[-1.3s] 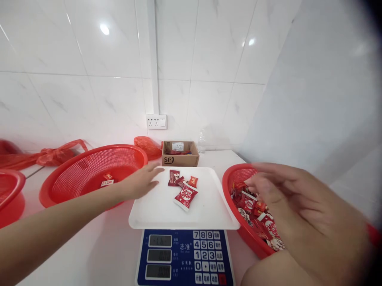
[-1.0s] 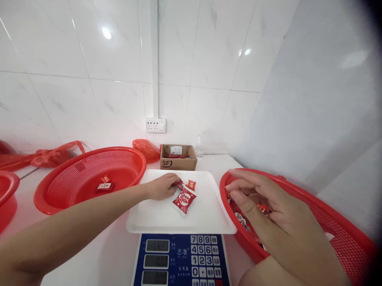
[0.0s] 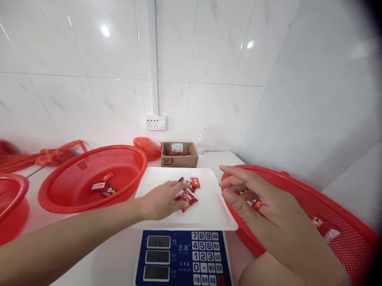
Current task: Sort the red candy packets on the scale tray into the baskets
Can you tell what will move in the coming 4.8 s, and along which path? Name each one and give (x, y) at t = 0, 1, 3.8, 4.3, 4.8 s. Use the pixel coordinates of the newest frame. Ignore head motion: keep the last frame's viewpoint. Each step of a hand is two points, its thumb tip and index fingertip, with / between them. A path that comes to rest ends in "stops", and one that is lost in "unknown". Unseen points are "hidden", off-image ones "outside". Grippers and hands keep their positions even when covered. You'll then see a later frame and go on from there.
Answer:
large red candy packet with white edges: (186, 199) (85, 196) stops
dark red candy packet with white label: (187, 184) (187, 186) (101, 200) stops
left hand: (188, 203)/(189, 188) (180, 205)/(187, 183) (119, 157)/(137, 145) (133, 165)/(147, 152) (135, 164)/(149, 153)

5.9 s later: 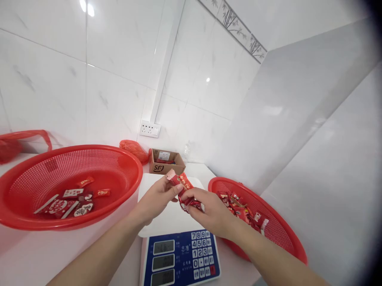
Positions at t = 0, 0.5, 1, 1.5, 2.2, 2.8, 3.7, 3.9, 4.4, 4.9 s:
red candy packet with white pattern: (192, 204) (187, 199) (184, 190) (192, 183) stops
orange candy packet with gold lettering: (185, 181) (165, 165) (170, 172) (180, 178) (192, 178) (193, 182) (192, 183) (191, 180) (194, 183) (187, 184)
long red candy packet with pink end: (176, 182) (158, 170) (161, 176) (168, 180) (167, 181) (169, 183) (168, 185) (166, 181) (167, 184) (159, 183)
left hand: (186, 183)/(185, 184) (166, 164)/(163, 166) (168, 172)/(167, 170) (178, 179)/(176, 171) (183, 178)/(176, 189) (185, 183)/(180, 189) (186, 185)/(182, 191) (184, 181)/(180, 190) (183, 182)/(174, 194) (162, 161)/(168, 169)
right hand: (189, 205)/(180, 204) (182, 196)/(179, 186) (182, 184)/(180, 177) (186, 179)/(178, 178) (187, 183)/(180, 187) (188, 186)/(187, 195) (187, 189)/(184, 195) (190, 184)/(186, 191) (193, 183)/(190, 189) (189, 180)/(185, 183)

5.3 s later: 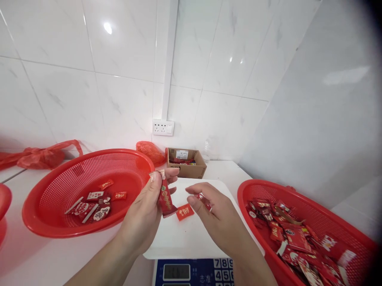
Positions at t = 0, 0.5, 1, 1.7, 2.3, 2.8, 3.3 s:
long red candy packet with pink end: (165, 195) (177, 190) (188, 203) (195, 192) (198, 197) (191, 195) (203, 195)
left hand: (157, 170)/(176, 171) (172, 179)/(181, 174) (184, 209)/(189, 205) (179, 187)/(175, 202) (188, 199)/(182, 200) (174, 190)/(177, 190) (145, 169)/(159, 178)
right hand: (188, 194)/(183, 193) (186, 199)/(185, 208) (211, 182)/(199, 205) (218, 187)/(210, 201) (224, 188)/(216, 201) (213, 189)/(210, 199) (228, 195)/(228, 205)

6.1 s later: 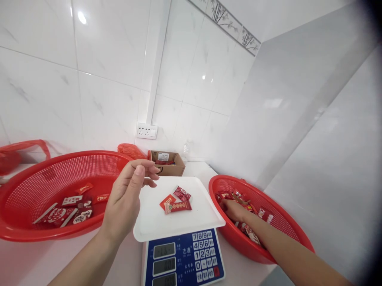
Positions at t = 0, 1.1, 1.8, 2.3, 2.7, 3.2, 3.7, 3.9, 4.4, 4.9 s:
red candy packet with round white label: hidden (175, 188) (148, 169) (182, 200) (187, 217) (186, 223) (186, 223) (186, 226) (180, 213) (178, 207)
maroon candy packet with white heart label: hidden (193, 195) (199, 213) (195, 216) (195, 216) hidden hidden hidden hidden (195, 208)
small dark brown-red candy packet: hidden (182, 203) (151, 189) (160, 195) (166, 200) (176, 195) (173, 197) (169, 190) stops
left hand: (143, 164)/(154, 166) (181, 183)/(186, 183) (156, 166)/(159, 169) (184, 208)/(177, 217) (178, 196)/(178, 197) (188, 196)/(184, 183) (166, 173)/(166, 169) (166, 172)/(166, 170) (167, 172)/(169, 171) (163, 170)/(164, 169)

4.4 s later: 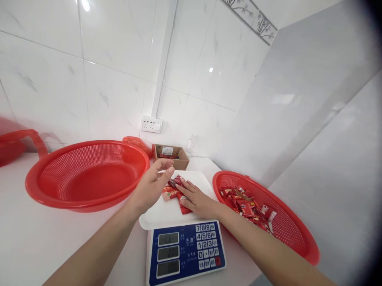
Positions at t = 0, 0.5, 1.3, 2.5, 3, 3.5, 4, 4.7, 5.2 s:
maroon candy packet with white heart label: hidden (199, 201) (193, 195) stops
small dark brown-red candy packet: (173, 184) (173, 184) (173, 184) (173, 184) (175, 179) (172, 170) (158, 172) (131, 176) (131, 176)
left hand: (173, 165)/(174, 164) (169, 162)/(170, 162) (175, 166)/(174, 167) (165, 206)/(167, 205) (168, 179)/(175, 180) (164, 174)/(164, 179) (138, 168)/(136, 168) (169, 185)/(171, 186) (155, 178)/(155, 170)
right hand: (178, 200)/(175, 184) (199, 199)/(193, 189) (234, 235)/(226, 235) (223, 245)/(217, 249) unknown

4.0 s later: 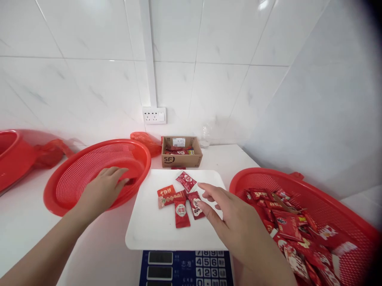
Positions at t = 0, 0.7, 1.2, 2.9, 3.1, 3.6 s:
red candy packet with white pattern: (186, 181) (186, 181) (186, 181) (192, 187) (190, 187) (186, 196)
small dark brown-red candy packet: (143, 187) (99, 200) stops
left hand: (129, 177)/(132, 174) (164, 195)/(170, 194) (147, 188)/(150, 176) (194, 198)/(193, 196) (193, 199)/(193, 191) (185, 200)/(186, 197)
right hand: (203, 198)/(196, 185) (200, 199)/(193, 182) (206, 194)/(201, 178) (216, 191)/(208, 176) (215, 191)/(207, 177) (211, 192)/(204, 180)

